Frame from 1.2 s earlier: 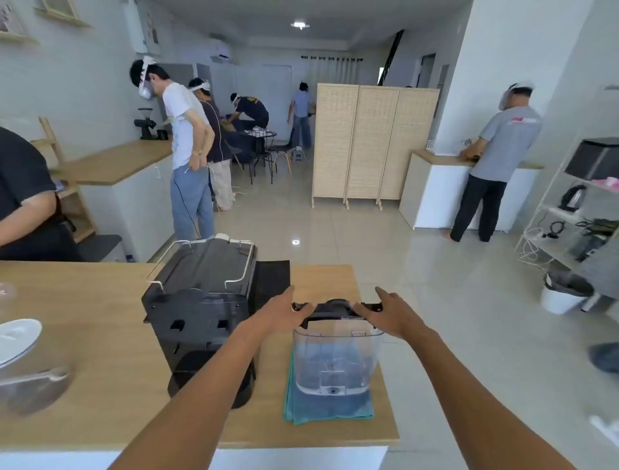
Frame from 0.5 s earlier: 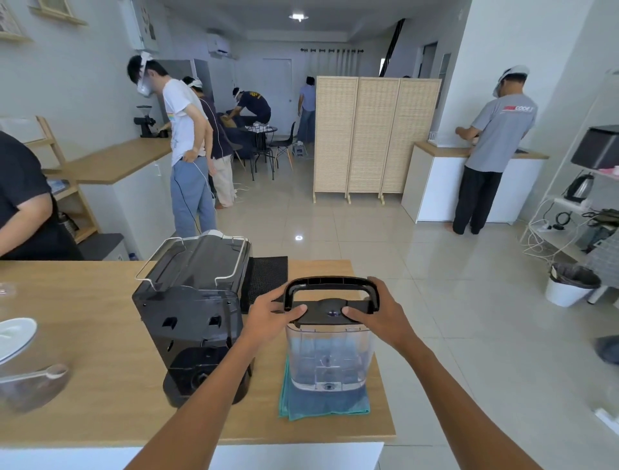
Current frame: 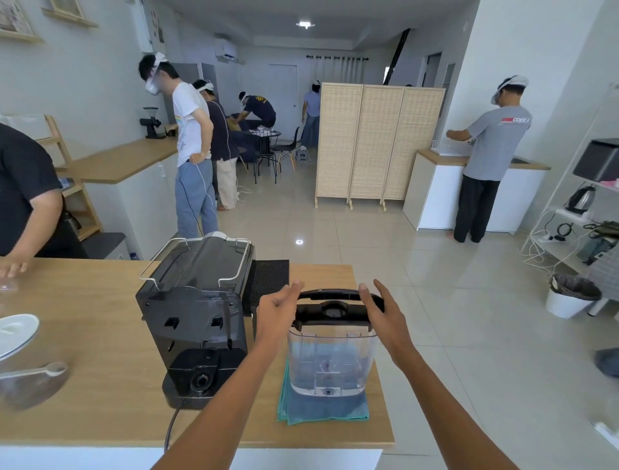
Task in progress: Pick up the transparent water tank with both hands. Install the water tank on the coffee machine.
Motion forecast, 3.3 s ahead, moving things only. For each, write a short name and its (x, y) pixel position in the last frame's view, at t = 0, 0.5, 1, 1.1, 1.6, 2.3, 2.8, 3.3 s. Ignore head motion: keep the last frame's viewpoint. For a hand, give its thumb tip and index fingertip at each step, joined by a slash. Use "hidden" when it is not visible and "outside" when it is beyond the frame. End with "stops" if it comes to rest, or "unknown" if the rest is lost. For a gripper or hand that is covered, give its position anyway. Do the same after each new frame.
transparent water tank with black lid: (332, 349) (331, 349) (332, 348) (331, 348) (298, 354) (176, 331) (165, 324) (167, 335)
left hand: (303, 281)/(309, 289) (315, 300)/(302, 282) (321, 350)/(296, 292) (321, 350)/(299, 294) (282, 358)/(251, 296) (159, 329)/(129, 274) (155, 322)/(127, 269) (156, 336)/(131, 286)
right hand: (364, 286)/(374, 278) (357, 305)/(370, 282) (346, 347)/(370, 297) (347, 346)/(370, 298) (316, 356)/(346, 295) (188, 335)/(237, 269) (173, 324)/(223, 265) (172, 334)/(231, 282)

